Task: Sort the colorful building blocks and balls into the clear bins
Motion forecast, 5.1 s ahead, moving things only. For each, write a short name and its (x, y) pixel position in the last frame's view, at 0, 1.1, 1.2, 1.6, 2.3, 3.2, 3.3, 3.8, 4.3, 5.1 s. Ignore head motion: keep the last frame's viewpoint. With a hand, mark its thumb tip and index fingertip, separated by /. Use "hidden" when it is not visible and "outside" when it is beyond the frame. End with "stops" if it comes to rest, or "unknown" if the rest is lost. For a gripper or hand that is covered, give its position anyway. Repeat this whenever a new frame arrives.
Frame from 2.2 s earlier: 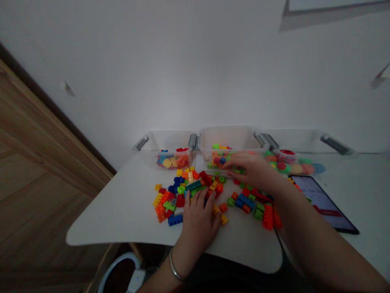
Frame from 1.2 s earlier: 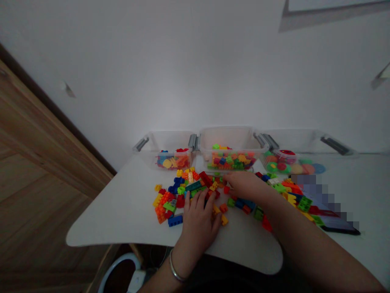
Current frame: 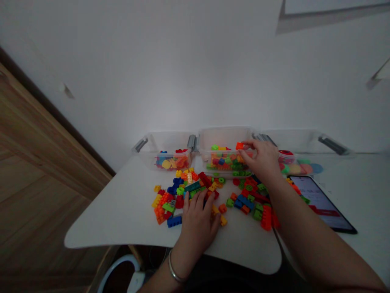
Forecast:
small orange block: (239, 146) (240, 158) (240, 158) (240, 158) hidden hidden hidden hidden hidden hidden
small yellow block: (213, 186) (213, 186) (213, 186) (222, 187) (225, 163) hidden hidden hidden hidden hidden
small red block: (215, 195) (215, 195) (215, 195) (215, 195) (215, 195) (215, 195) (215, 195) (215, 195) (217, 187) (227, 167)
right hand: (241, 150)/(242, 144) (224, 184)/(218, 181) (222, 185)/(215, 183) (225, 186)/(220, 185) (229, 167)/(222, 162) (242, 150)/(240, 147) (243, 149)/(241, 146) (218, 185)/(216, 181) (218, 192)/(215, 188) (230, 170)/(228, 167)

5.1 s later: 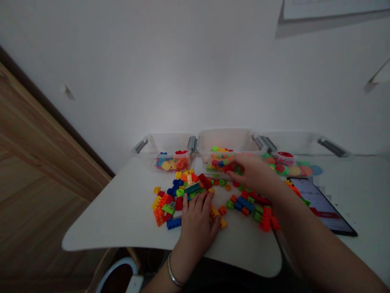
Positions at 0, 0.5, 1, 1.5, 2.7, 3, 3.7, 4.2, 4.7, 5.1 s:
small red block: (227, 168) (237, 149) hidden hidden hidden hidden hidden hidden hidden hidden
small yellow block: (211, 190) (211, 190) (211, 190) (211, 190) (222, 185) (245, 151) (244, 146) hidden hidden hidden
right hand: (229, 172)/(228, 168) (238, 153)/(241, 150) (238, 154)/(237, 151) (218, 181)/(212, 179) (226, 187)/(220, 184) (244, 158)/(246, 151) (246, 150)/(247, 146) (244, 152)/(242, 153) (217, 182)/(217, 182) (216, 187)/(213, 183)

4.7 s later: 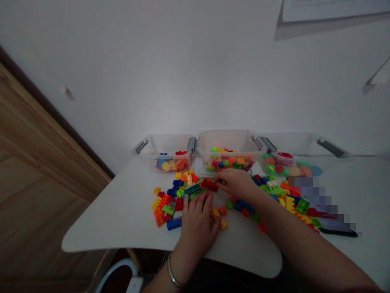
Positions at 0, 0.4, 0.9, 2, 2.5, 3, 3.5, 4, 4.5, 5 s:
long red block: (210, 185) (210, 184) (210, 185) (238, 147) (230, 143) (209, 160) (209, 160) (209, 160) hidden hidden
small orange block: (234, 199) (234, 199) (234, 199) (234, 199) (234, 199) (234, 199) (234, 199) (234, 199) (227, 191) (230, 176)
right hand: (218, 183)/(217, 183) (216, 187)/(213, 184) (216, 187)/(216, 185) (245, 153)/(242, 152) (239, 147)/(238, 149) (225, 146)/(225, 151) (231, 169)/(228, 169) (236, 208)/(231, 196) (228, 193)/(226, 191) (231, 180)/(228, 178)

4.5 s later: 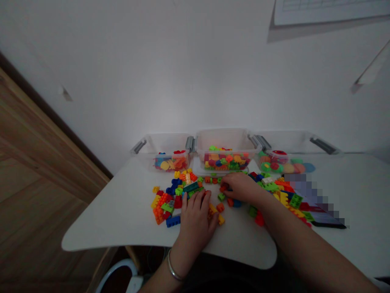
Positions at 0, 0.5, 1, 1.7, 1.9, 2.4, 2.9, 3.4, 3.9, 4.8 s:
small orange block: (224, 188) (227, 173) (248, 139) (235, 157) hidden hidden hidden hidden hidden hidden
long blue block: (237, 202) (237, 202) (237, 202) (237, 202) (237, 202) (237, 202) (231, 191) (227, 169) (243, 127) (208, 158)
right hand: (225, 190)/(223, 189) (228, 178)/(225, 176) (247, 152)/(245, 144) (228, 156)/(225, 148) (233, 153)/(228, 146) (233, 201)/(226, 189) (233, 199)/(227, 187) (234, 177)/(224, 162) (239, 137)/(251, 120) (222, 144)/(222, 137)

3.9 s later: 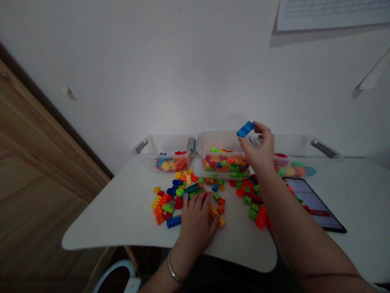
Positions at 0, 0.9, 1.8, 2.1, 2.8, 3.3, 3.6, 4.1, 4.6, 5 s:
long blue block: (246, 129) (209, 159) stops
small blue block: (215, 188) (215, 188) (217, 187) (217, 186) (248, 141) (240, 149) (238, 152) (234, 158) stops
right hand: (241, 139)/(253, 123) (223, 146)/(223, 139) (219, 187)/(214, 186) (218, 188)/(214, 185) (246, 146)/(247, 139) (239, 149)/(240, 148) (239, 150)/(239, 147) (239, 166)/(238, 163) (238, 173)/(240, 174) (232, 172)/(234, 172)

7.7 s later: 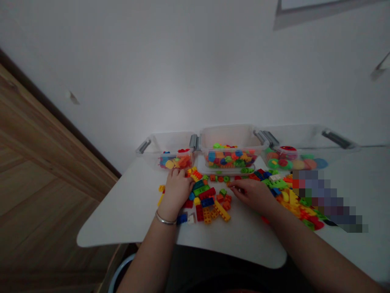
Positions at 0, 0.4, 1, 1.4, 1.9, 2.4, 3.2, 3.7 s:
small light green piece: hidden hidden hidden hidden (190, 175) (193, 167) (168, 151) hidden
left hand: (193, 183)/(192, 183) (190, 180)/(188, 182) (191, 179)/(189, 180) (190, 181)/(189, 181) (191, 179)/(191, 179) (191, 168)/(192, 165) (169, 151)/(171, 149) (175, 154)/(176, 150)

